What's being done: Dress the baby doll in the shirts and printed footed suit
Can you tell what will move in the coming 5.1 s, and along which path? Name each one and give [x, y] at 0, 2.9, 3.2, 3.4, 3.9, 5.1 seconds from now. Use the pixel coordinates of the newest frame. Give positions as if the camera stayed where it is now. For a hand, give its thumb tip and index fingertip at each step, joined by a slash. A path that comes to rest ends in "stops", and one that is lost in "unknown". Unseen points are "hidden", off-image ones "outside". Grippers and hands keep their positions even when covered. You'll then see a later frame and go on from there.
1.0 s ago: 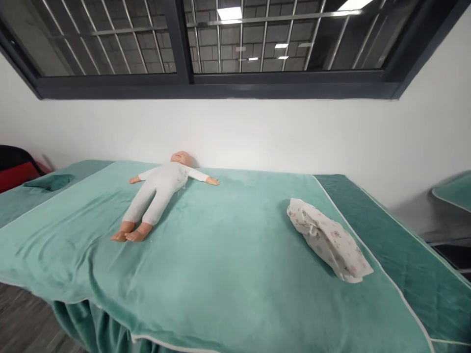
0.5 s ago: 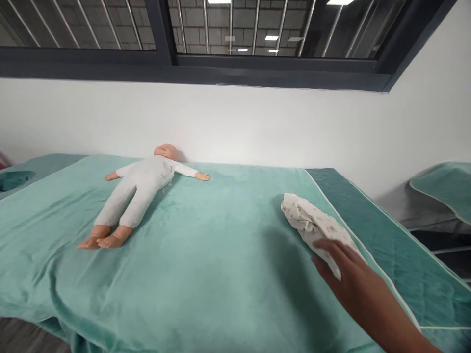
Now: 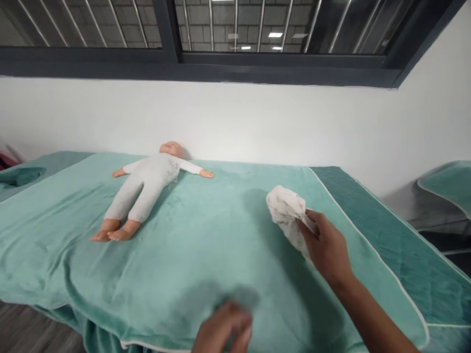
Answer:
white printed long-sleeved baby shirt: [288, 212] hidden [242, 258] [243, 263] [246, 235] [241, 214]
crumpled printed footed suit: [296, 222] [328, 230] [336, 227] stops
right hand: [298, 221]/[299, 217] [336, 229]/[341, 214] [251, 215]/[247, 199] [235, 214]/[230, 214] [241, 182]/[237, 185] [280, 181]/[274, 178]

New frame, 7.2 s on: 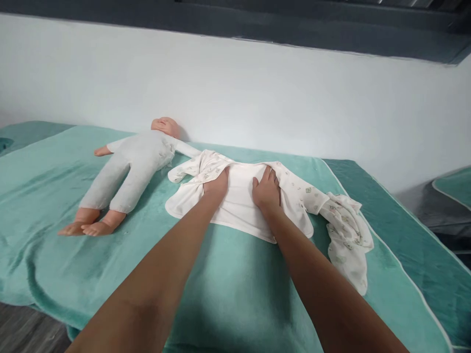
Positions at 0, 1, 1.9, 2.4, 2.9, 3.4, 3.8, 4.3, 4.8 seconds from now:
white printed long-sleeved baby shirt: [243, 198] [241, 198] [235, 196] [233, 196] [232, 195] [234, 202] [230, 202] [229, 203] [246, 191]
right hand: [257, 177]/[268, 165] [258, 174]/[266, 169] [258, 175]/[265, 169] [257, 174]/[265, 169] [254, 180]/[260, 173] [227, 179]/[227, 168] [220, 169]/[215, 163] [212, 177]/[211, 159] [210, 182]/[216, 169]

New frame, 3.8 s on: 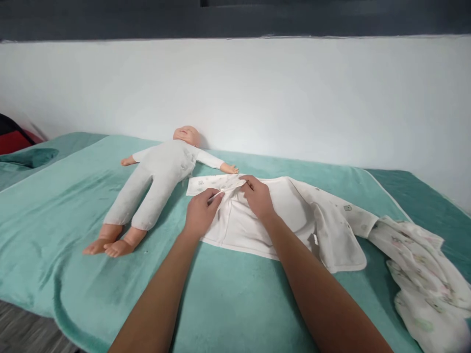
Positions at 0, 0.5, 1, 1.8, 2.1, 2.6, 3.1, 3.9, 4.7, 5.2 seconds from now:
baby doll with white cloth body: [166, 165] [166, 165] [166, 165] [166, 165] [166, 165] [166, 165] [166, 165] [172, 166] [274, 206] [262, 212]
white printed long-sleeved baby shirt: [254, 221] [253, 222] [273, 211] [272, 221] [273, 222] [271, 221] [269, 223] [320, 246] stops
left hand: [220, 193]/[220, 196] [207, 190]/[209, 187] [227, 212]/[234, 210] [243, 244]/[231, 257] [241, 241]/[227, 255] [239, 238]/[224, 252] [222, 219]/[219, 237] [149, 158]/[161, 169] [271, 216]/[263, 206] unknown
right hand: [243, 183]/[238, 176] [234, 192]/[233, 171] [232, 197]/[239, 182] [307, 263]/[314, 275] [338, 239]/[339, 251] [368, 223]/[366, 212] [341, 219]/[333, 209] [182, 137]/[193, 139] [284, 162]/[294, 157] [246, 169]/[248, 165]

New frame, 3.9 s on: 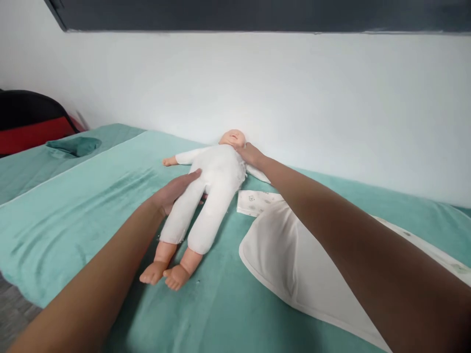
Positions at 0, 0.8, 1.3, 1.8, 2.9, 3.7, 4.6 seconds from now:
baby doll with white cloth body: [218, 174] [382, 260] [346, 257] [365, 273] [369, 279] [353, 274] [393, 278]
white printed long-sleeved baby shirt: [309, 267] [309, 267] [309, 267] [309, 267] [286, 246] [288, 250] [287, 244]
left hand: [206, 167]/[209, 178] [434, 300]/[366, 257] unknown
right hand: [232, 142]/[239, 144] [388, 196]/[381, 185] [329, 197]/[323, 189] [295, 208]/[291, 201] [312, 217]/[319, 217] [304, 215]/[311, 215] [420, 216]/[398, 203]

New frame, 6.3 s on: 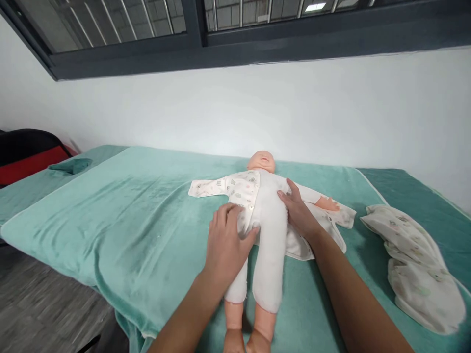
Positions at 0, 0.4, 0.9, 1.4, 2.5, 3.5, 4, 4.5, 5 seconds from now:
baby doll with white cloth body: [263, 205] [266, 203] [265, 204] [265, 206] [266, 209] [262, 210] [269, 213] [265, 191] [261, 189]
white printed long-sleeved baby shirt: [243, 192] [244, 193] [245, 206] [245, 206] [246, 205] [251, 209] [251, 209] [309, 228] [322, 218]
left hand: [253, 225]/[248, 208] [260, 217]/[264, 221] [211, 204]/[209, 188] [198, 190]/[197, 184] [195, 196]/[203, 198] [251, 182]/[256, 176] [296, 187]/[295, 182] [302, 188]/[311, 185] [300, 188]/[302, 187]
right hand: [279, 189]/[286, 178] [278, 189]/[287, 178] [277, 189]/[287, 178] [277, 189]/[287, 179] [264, 172]/[260, 167] [343, 191]/[344, 191] [350, 189]/[347, 186] [321, 196]/[325, 202] [358, 188]/[365, 201]

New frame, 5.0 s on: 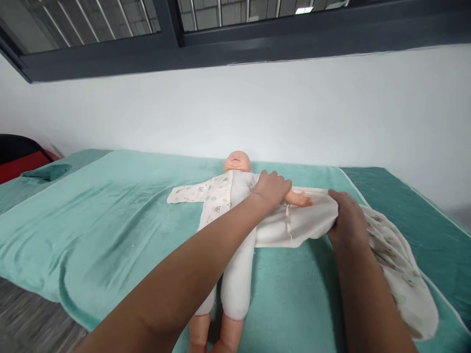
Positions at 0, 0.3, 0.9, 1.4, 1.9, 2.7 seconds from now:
baby doll with white cloth body: [237, 192] [238, 197] [237, 193] [230, 222] stops
white printed long-sleeved baby shirt: [291, 222] [296, 225] [274, 222] [263, 200] [246, 200] [241, 208]
left hand: [279, 189]/[282, 188] [279, 194]/[279, 191] [277, 188]/[277, 183] [258, 181]/[266, 167] [239, 170]/[242, 165] [241, 183]/[240, 174]
right hand: [331, 188]/[339, 202] [331, 187]/[339, 204] [274, 214]/[275, 189] [252, 228]/[250, 193] [247, 231]/[235, 229] [246, 232]/[245, 243]

